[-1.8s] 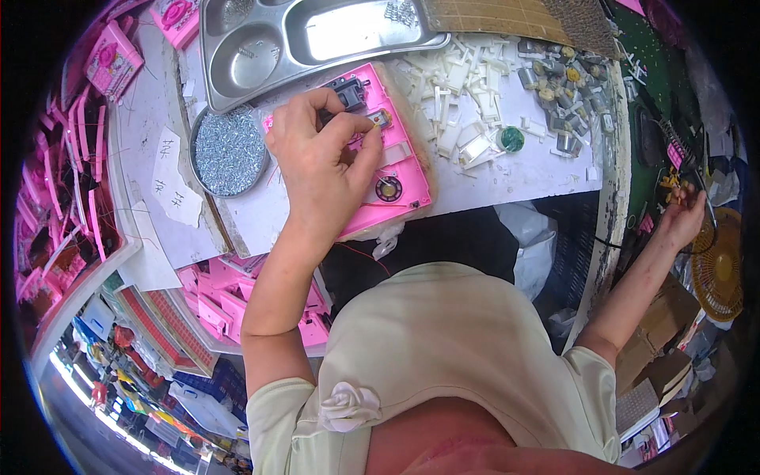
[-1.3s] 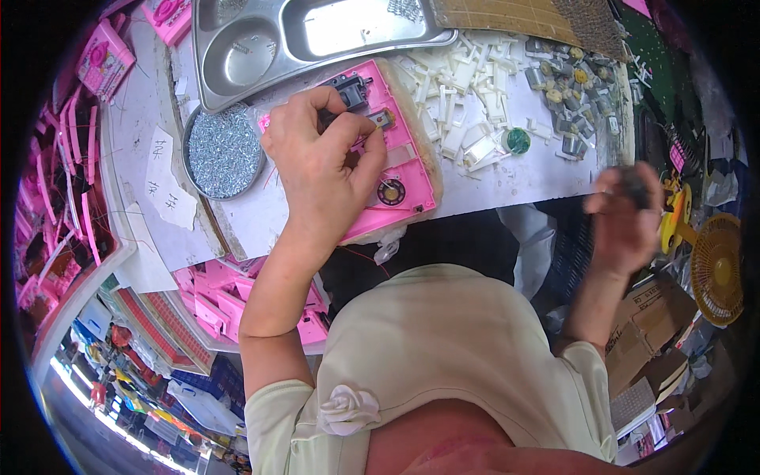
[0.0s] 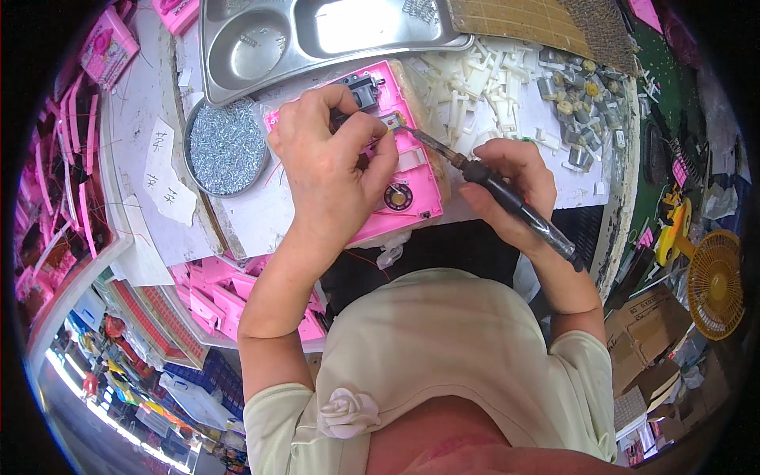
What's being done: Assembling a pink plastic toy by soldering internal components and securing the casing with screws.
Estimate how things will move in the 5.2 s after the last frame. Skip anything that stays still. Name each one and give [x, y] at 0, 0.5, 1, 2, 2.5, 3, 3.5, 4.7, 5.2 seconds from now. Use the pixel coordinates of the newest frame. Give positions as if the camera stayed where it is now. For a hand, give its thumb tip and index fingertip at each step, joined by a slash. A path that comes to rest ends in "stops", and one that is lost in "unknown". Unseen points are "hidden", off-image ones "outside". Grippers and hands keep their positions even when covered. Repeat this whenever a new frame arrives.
black soldering iron: [494, 186] [494, 186] [585, 176] [515, 173] [495, 172] [489, 172] [499, 174] [500, 144] [371, 90]
left hand: [384, 141]/[377, 135] [383, 139]/[377, 136] [383, 138]/[374, 131] [375, 129]/[378, 121] [380, 135]/[379, 125] [383, 133]/[378, 128] [383, 133]/[378, 128] [311, 139]/[308, 132] [344, 140]/[344, 128]
right hand: [459, 191]/[480, 145] [460, 193]/[486, 158] [580, 193]/[592, 159] [503, 192]/[516, 159] [478, 187]/[492, 159] [474, 187]/[486, 160] [482, 187]/[497, 164] [480, 178]/[501, 131] [350, 123]/[338, 59]

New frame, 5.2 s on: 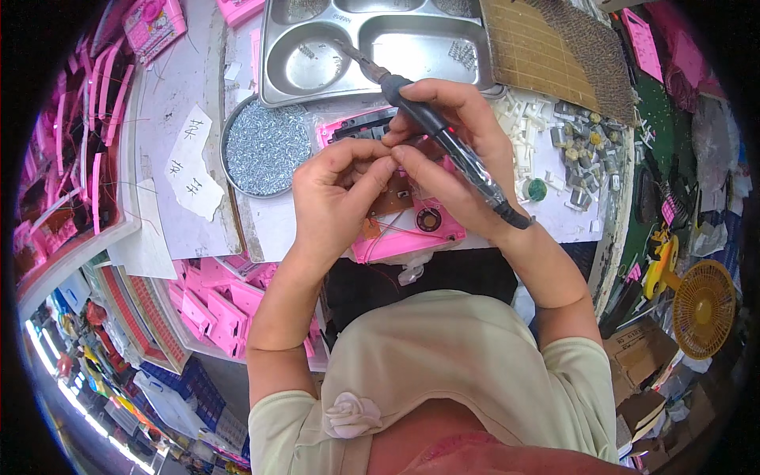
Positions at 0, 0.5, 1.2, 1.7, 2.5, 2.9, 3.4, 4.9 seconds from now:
black soldering iron: [430, 122] [428, 122] [422, 138] [506, 158] [478, 202] [479, 204] [482, 202] [482, 198]
left hand: [390, 162]/[390, 151] [386, 164]/[385, 155] [378, 154]/[371, 150] [381, 158]/[374, 154] [376, 155]/[370, 152] [376, 155]/[371, 152] [381, 156]/[371, 154] [382, 151]/[371, 150]
right hand: [405, 148]/[409, 90] [403, 147]/[408, 96] [417, 163]/[406, 131] [470, 181]/[501, 150] [456, 204]/[473, 186] [458, 204]/[475, 188] [465, 206]/[477, 190] [466, 198]/[478, 181]

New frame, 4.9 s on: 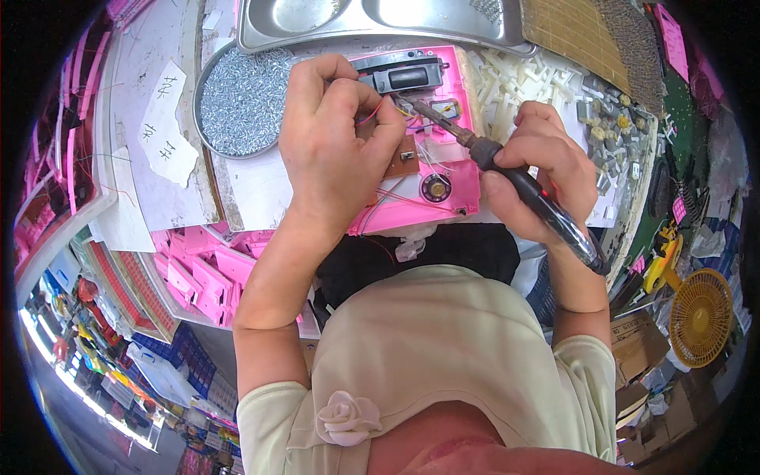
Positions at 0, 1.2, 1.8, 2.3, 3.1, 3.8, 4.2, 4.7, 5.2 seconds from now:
black soldering iron: [506, 170] [604, 204] [510, 124] [611, 200] [556, 205] [575, 210] [569, 206] [562, 205] [578, 209]
left hand: [384, 104]/[371, 102] [417, 173]/[437, 156] [420, 145]/[414, 139] [414, 166]/[418, 155] [411, 174]/[419, 161] stops
right hand: [485, 168]/[505, 150] [550, 182]/[580, 171] [441, 137]/[457, 93] [562, 196]/[575, 164] [524, 201]/[525, 183] [545, 202]/[545, 184] [532, 204]/[532, 186] [526, 201]/[530, 185] [552, 205]/[556, 186]

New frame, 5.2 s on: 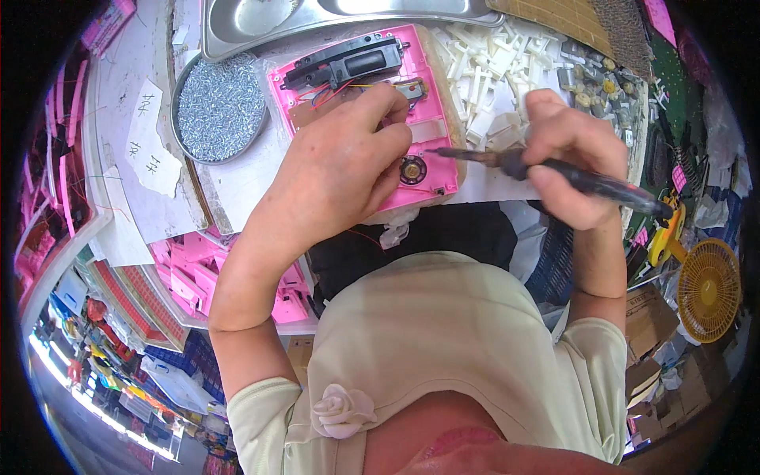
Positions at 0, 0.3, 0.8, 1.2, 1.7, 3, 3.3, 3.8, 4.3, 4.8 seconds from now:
black soldering iron: [545, 170] [686, 222] [697, 225] [689, 215] [687, 198] stops
left hand: [392, 161]/[394, 146] [380, 159]/[383, 145] [371, 156]/[375, 145] [383, 159]/[387, 143] [372, 174]/[391, 146] [385, 105]/[392, 86] [405, 78]/[409, 62] [412, 71]/[415, 53] stops
right hand: [536, 175]/[538, 155] [689, 225]/[688, 218] [703, 224]/[700, 227] [695, 208]/[691, 211] [608, 179]/[615, 164] [434, 86]/[442, 89] [426, 86]/[443, 81] [433, 83]/[443, 87] [431, 84]/[440, 83] [432, 88]/[444, 88]

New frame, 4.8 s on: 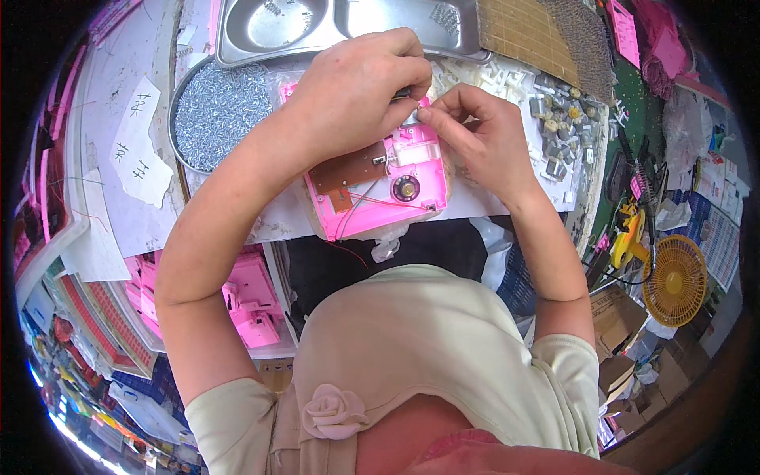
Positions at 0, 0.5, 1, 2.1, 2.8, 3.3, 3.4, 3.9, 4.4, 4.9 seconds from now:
pink plastic back cover: [625, 31] [625, 31] [625, 31] [624, 30] [632, 129] [383, 108] [366, 107] [371, 141] [370, 142] [363, 144]
left hand: [409, 99]/[411, 83] [360, 188]/[379, 170] [332, 201]/[343, 191] [330, 178]/[340, 167] [335, 127]/[327, 110] [356, 166]/[269, 75] [343, 156]/[248, 80] [341, 178]/[282, 114] [340, 178]/[282, 117] [329, 184]/[289, 137]
right hand: [424, 116]/[432, 116] [406, 201]/[406, 182] [620, 203]/[628, 206] [627, 45]/[629, 46] [648, 198]/[655, 181] [495, 148]/[481, 109] [458, 155]/[463, 108] [434, 184]/[433, 135] [435, 188]/[424, 137] [432, 189]/[415, 141]

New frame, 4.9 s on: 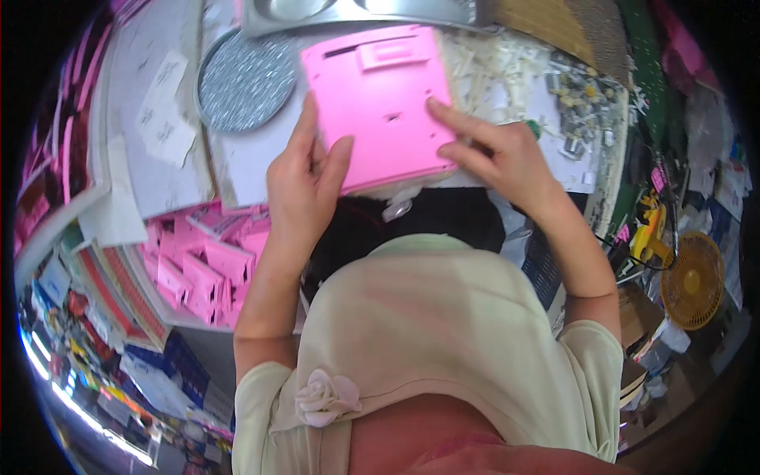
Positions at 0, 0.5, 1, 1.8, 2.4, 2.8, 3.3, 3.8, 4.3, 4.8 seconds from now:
left hand: [347, 147]/[311, 103] [349, 154]/[339, 110] [357, 198]/[350, 196] [347, 189]/[327, 174] [345, 162]/[367, 123] [354, 161]/[363, 119] [235, 101]/[230, 101] [309, 86]/[300, 88] [318, 81]/[311, 81] [244, 95]/[238, 95]
right hand: [449, 157]/[432, 109] [447, 158]/[433, 108] [387, 173]/[346, 153] [365, 182]/[328, 158] [437, 72]/[446, 85] [449, 61]/[463, 63] [267, 71]/[269, 67] [271, 23]/[277, 18] [422, 33]/[424, 26] [266, 58]/[266, 55]

